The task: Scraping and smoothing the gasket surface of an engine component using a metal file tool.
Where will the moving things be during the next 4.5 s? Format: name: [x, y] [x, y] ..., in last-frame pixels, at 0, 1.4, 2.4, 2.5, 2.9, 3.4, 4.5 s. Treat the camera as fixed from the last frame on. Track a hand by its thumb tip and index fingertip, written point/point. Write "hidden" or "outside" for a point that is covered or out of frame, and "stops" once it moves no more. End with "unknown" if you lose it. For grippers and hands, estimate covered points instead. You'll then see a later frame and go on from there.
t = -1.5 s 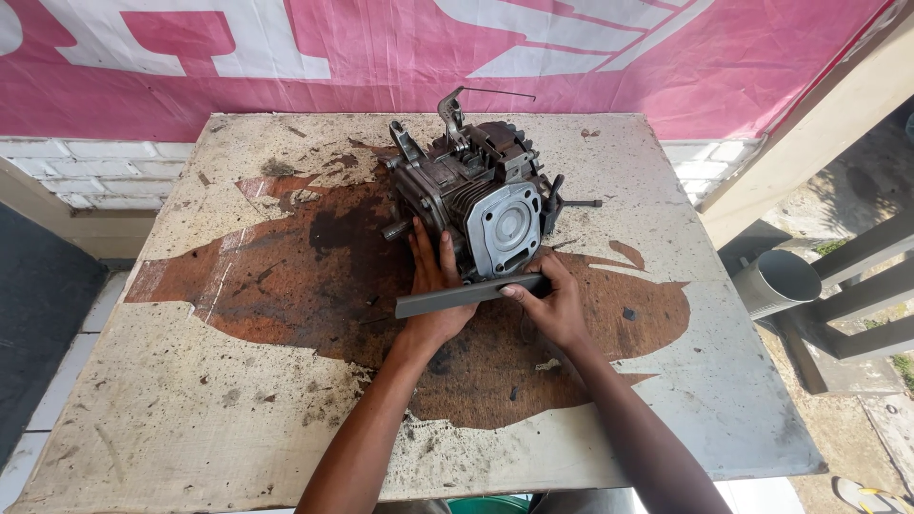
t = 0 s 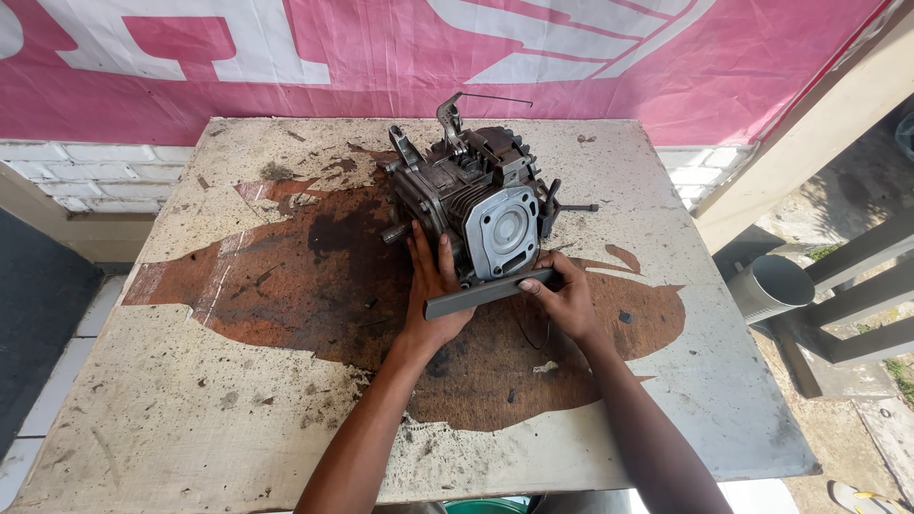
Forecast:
left hand: [477, 283]/[444, 231] [478, 282]/[444, 232] [474, 280]/[441, 232] [473, 280]/[441, 232] [491, 290]/[439, 229] [496, 295]/[441, 227] [483, 293]/[443, 230]
right hand: [521, 288]/[532, 280] [509, 287]/[525, 282] [512, 288]/[528, 281] [518, 284]/[533, 278] [517, 281]/[533, 272] [510, 284]/[525, 283] [504, 293]/[524, 300]

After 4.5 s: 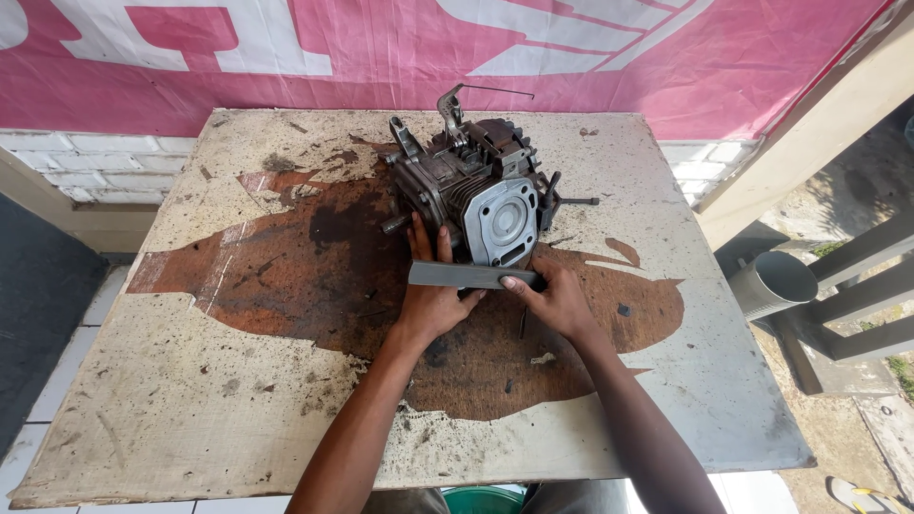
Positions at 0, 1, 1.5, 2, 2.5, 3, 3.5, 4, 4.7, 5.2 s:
flat dark gray metal file: [476, 277] [479, 271] [475, 281] [465, 292] [485, 284] [484, 283] [477, 283] [478, 283] [492, 277] [480, 280]
left hand: [485, 285]/[446, 221] [470, 281]/[446, 225] [466, 282]/[444, 223] [468, 283]/[443, 226] [472, 281]/[446, 224] [476, 277]/[444, 225] stops
right hand: [506, 285]/[526, 293] [507, 281]/[527, 292] [500, 282]/[527, 283] [487, 295]/[517, 284] [505, 283]/[525, 280] [508, 285]/[530, 285] [502, 289]/[525, 288] [505, 286]/[528, 286] [515, 279]/[536, 282] [506, 282]/[529, 285]

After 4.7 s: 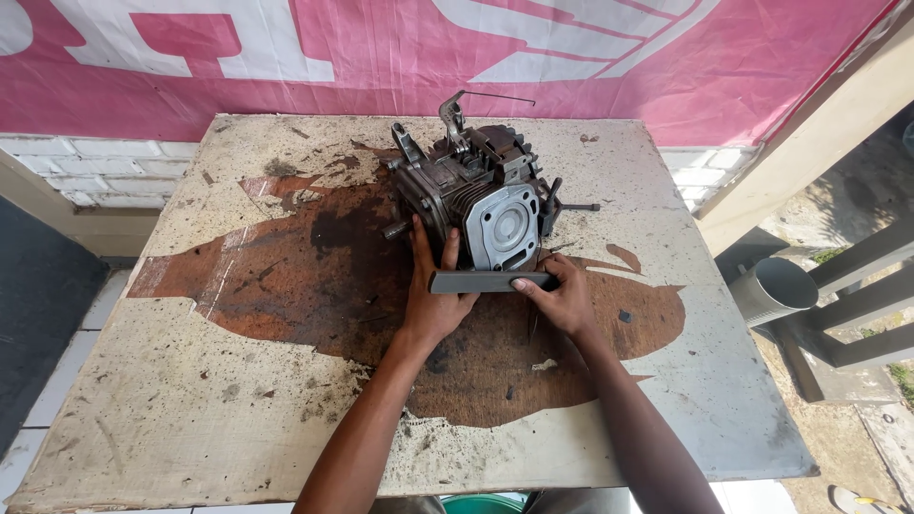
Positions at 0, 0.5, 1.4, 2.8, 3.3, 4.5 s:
flat dark gray metal file: [493, 283] [480, 286] [474, 289] [473, 287] [480, 286] [488, 281]
right hand: [516, 285]/[536, 289] [506, 288]/[529, 292] [501, 293]/[525, 298] [497, 290]/[514, 293] [504, 289]/[523, 293] [511, 287]/[527, 299]

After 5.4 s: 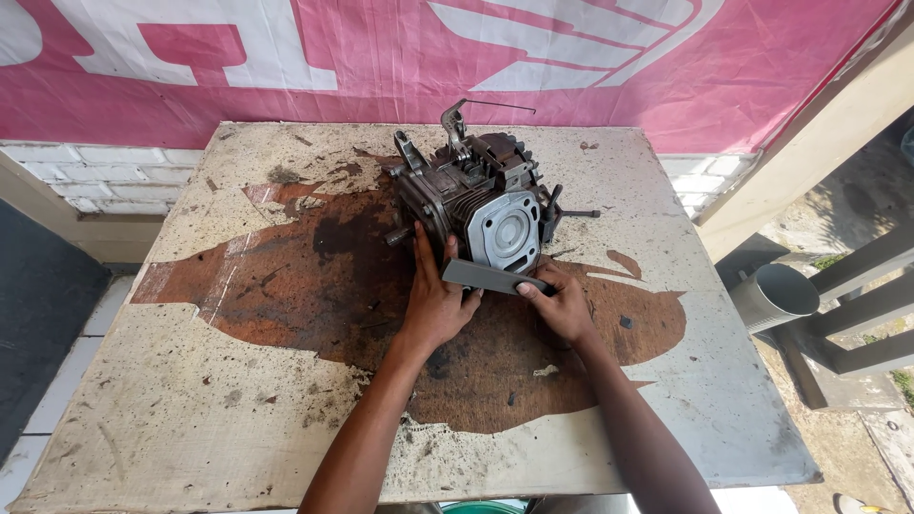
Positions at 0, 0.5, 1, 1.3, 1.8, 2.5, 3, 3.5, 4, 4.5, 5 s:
flat dark gray metal file: [497, 280] [505, 265] [480, 288] [487, 292] [481, 305] [473, 296] [486, 294] [496, 286] [482, 291] [464, 303] [481, 286]
right hand: [518, 287]/[532, 303] [531, 274]/[540, 287] [507, 295]/[526, 292] [514, 294]/[536, 290] [510, 299]/[533, 289] [504, 298]/[519, 295] [512, 293]/[526, 291] [523, 288]/[540, 290] [512, 294]/[530, 294] [498, 301]/[515, 305] [512, 291]/[526, 300]

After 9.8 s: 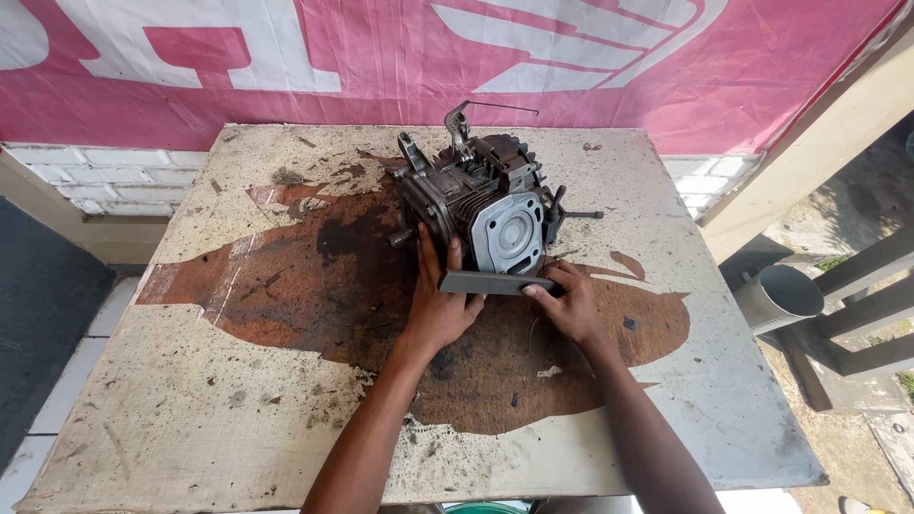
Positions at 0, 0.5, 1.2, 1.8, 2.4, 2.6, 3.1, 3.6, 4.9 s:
flat dark gray metal file: [498, 284] [479, 301] [482, 297] [489, 287] [493, 277] [494, 280] [496, 285] [481, 294] [487, 292]
right hand: [525, 289]/[541, 293] [507, 303]/[525, 298] [510, 301]/[525, 301] [518, 290]/[530, 299] [521, 284]/[532, 300] [521, 285]/[535, 297] [519, 289]/[538, 297] [510, 299]/[529, 298] [511, 295]/[520, 297]

